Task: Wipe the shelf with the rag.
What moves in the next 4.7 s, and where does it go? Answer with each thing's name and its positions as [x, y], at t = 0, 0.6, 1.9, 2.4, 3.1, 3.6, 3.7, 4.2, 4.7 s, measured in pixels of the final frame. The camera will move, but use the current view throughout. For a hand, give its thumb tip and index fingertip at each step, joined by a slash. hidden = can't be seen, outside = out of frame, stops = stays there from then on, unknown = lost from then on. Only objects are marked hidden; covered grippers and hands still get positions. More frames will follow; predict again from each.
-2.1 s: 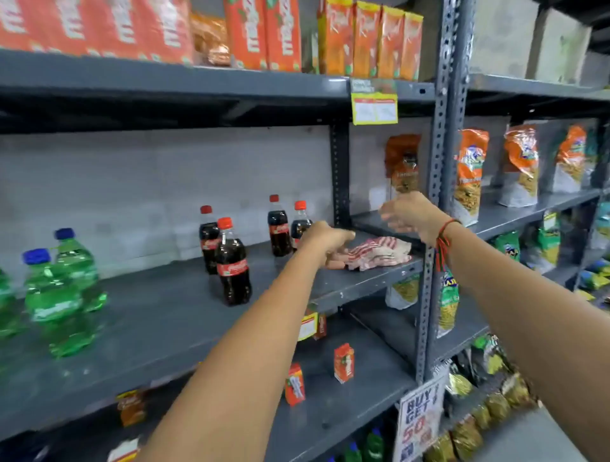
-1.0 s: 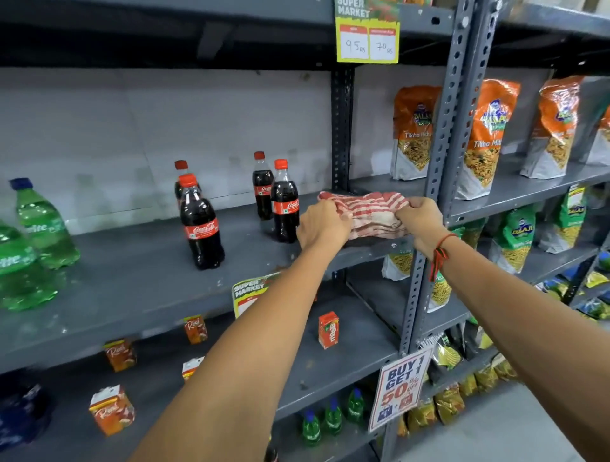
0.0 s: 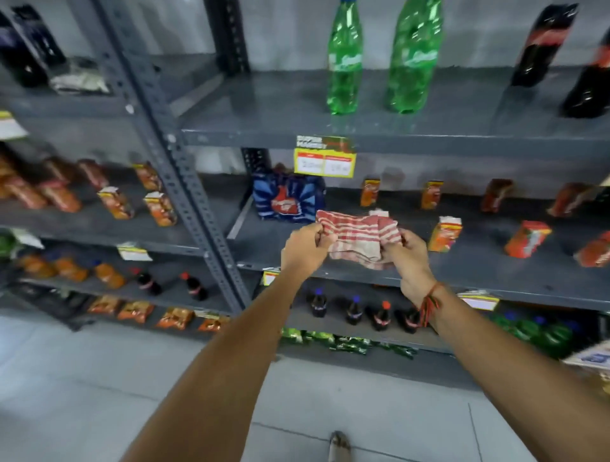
red and white striped rag: [359, 236] [303, 243] [294, 243] [301, 246] [346, 257] [330, 253] [336, 255] [388, 269] [380, 269]
left hand: [332, 235]/[319, 246] [287, 248]/[276, 257] [262, 234]/[257, 218] [263, 238]/[260, 221] [266, 238]/[263, 223] [268, 239]/[265, 224] [281, 242]/[279, 226] [326, 248]/[322, 233] [327, 249]/[324, 234]
right hand: [380, 240]/[379, 235] [321, 248]/[324, 240] [279, 242]/[272, 223] [282, 243]/[282, 228] [342, 258]/[342, 238] [312, 254]/[312, 236] [320, 256]/[321, 237] [376, 274]/[375, 251] [365, 282]/[361, 256]

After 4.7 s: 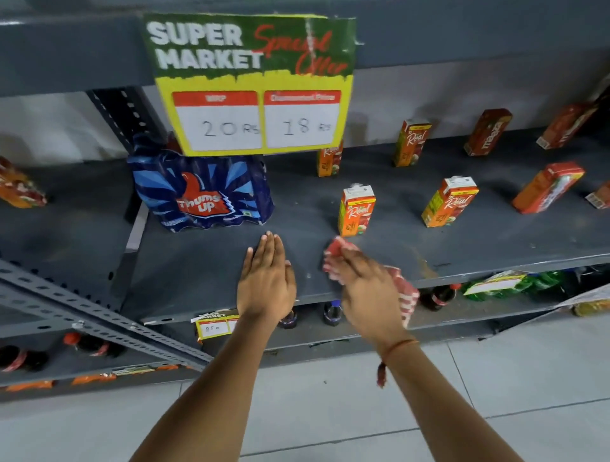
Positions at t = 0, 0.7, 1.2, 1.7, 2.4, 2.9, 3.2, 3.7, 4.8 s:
red and white striped rag: [372, 276] [469, 264] [436, 269] [498, 258] [570, 249] [588, 248] outside outside outside
left hand: [285, 261]/[274, 236] [361, 276]/[346, 251] [369, 276]/[352, 254] [426, 261]/[406, 233] [425, 263]/[403, 240] [474, 267]/[451, 244] [528, 252]/[507, 227] [522, 235]/[498, 214] [533, 229]/[501, 206]
right hand: [352, 297]/[338, 259] [444, 268]/[434, 232] [416, 283]/[396, 252] [477, 263]/[464, 231] [556, 267]/[528, 232] [564, 258]/[547, 224] [609, 248]/[588, 221] [605, 246]/[585, 220] outside

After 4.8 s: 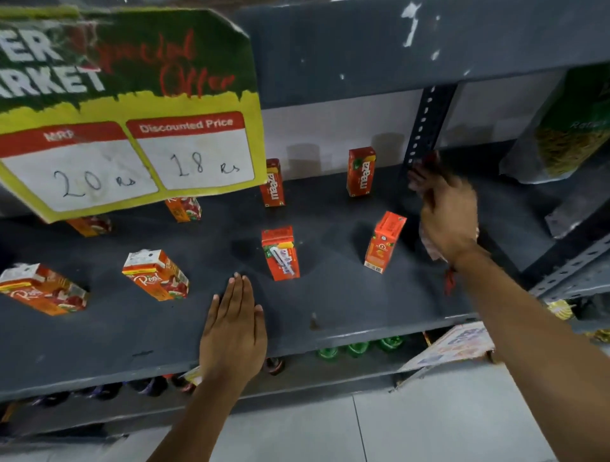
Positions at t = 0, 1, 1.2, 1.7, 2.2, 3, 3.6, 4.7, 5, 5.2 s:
red and white striped rag: [434, 210] [416, 212] [435, 241] [427, 426] [341, 277] [315, 203] [332, 257] [216, 308] [222, 215] [232, 210]
left hand: [255, 308]/[241, 276] [258, 316]/[242, 276] [255, 313]/[239, 277] [256, 309]/[239, 277] [252, 302]/[238, 269] [251, 305]/[240, 268] [252, 304]/[240, 271] [126, 323]/[120, 294] [122, 323]/[116, 291] [110, 327]/[119, 289]
right hand: [433, 196]/[423, 168] [396, 210]/[393, 196] [410, 237]/[411, 216] [423, 432]/[396, 416] [345, 258]/[331, 228] [299, 202]/[291, 188] [316, 261]/[314, 235] [221, 293]/[200, 263] [217, 215]/[215, 189] [214, 209]/[223, 190]

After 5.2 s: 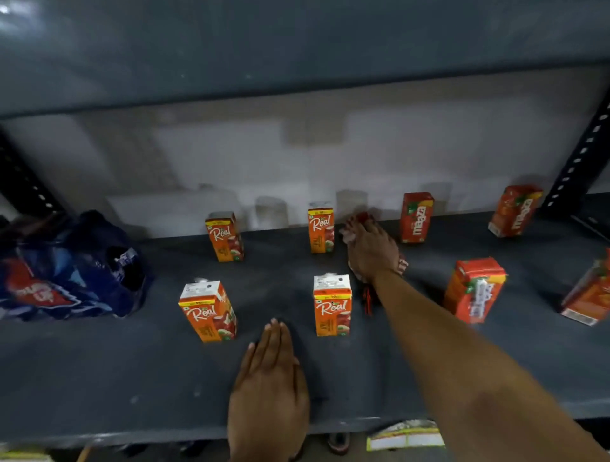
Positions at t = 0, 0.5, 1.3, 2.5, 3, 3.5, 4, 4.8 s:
red and white striped rag: [369, 243] [371, 261] [414, 415] [313, 250] [311, 274] [318, 358] [213, 420] [245, 254]
left hand: [292, 359]/[283, 316] [294, 358]/[281, 319] [292, 357]/[278, 320] [144, 351]/[139, 312] [145, 355]/[143, 318] [146, 354]/[142, 318] [70, 363]/[65, 332] [64, 367]/[77, 327]
right hand: [353, 240]/[357, 222] [352, 259]/[353, 244] outside/[377, 412] [264, 249]/[272, 230] [256, 276]/[260, 253] [251, 383]/[243, 325] [150, 430]/[161, 369] [167, 251]/[181, 244]

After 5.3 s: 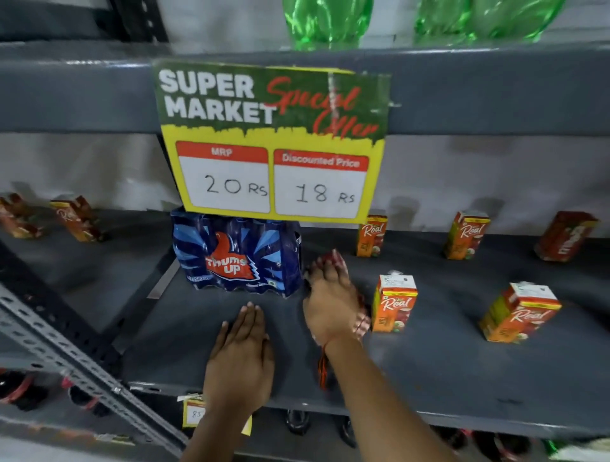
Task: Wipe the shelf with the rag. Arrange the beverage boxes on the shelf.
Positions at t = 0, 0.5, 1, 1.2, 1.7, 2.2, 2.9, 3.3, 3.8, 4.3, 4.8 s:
red and white striped rag: [338, 293] [330, 358] [335, 418] [310, 361] [310, 347] [304, 342] stops
left hand: [263, 334]/[256, 302] [262, 333]/[254, 303] [263, 332]/[254, 303] [278, 347]/[254, 304] [253, 330]/[248, 311] outside outside outside outside outside [385, 391]/[373, 372]
right hand: [312, 294]/[317, 262] [310, 390]/[285, 342] [342, 440]/[296, 428] [327, 370]/[275, 369] [353, 367]/[332, 331] outside outside outside outside outside [456, 390]/[443, 362]

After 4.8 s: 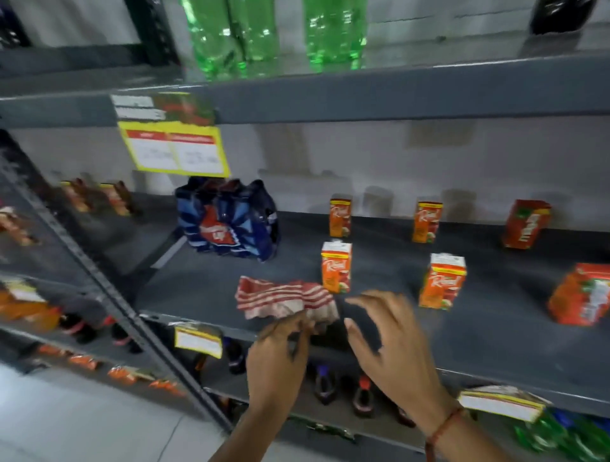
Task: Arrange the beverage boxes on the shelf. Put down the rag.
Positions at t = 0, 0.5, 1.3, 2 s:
red and white striped rag: [286, 300] [291, 305] [435, 355] hidden
left hand: [309, 324]/[305, 312] [247, 303]/[241, 317] [369, 383]/[360, 378] unknown
right hand: [351, 321]/[350, 303] [294, 297]/[319, 315] [526, 408]/[549, 420] unknown

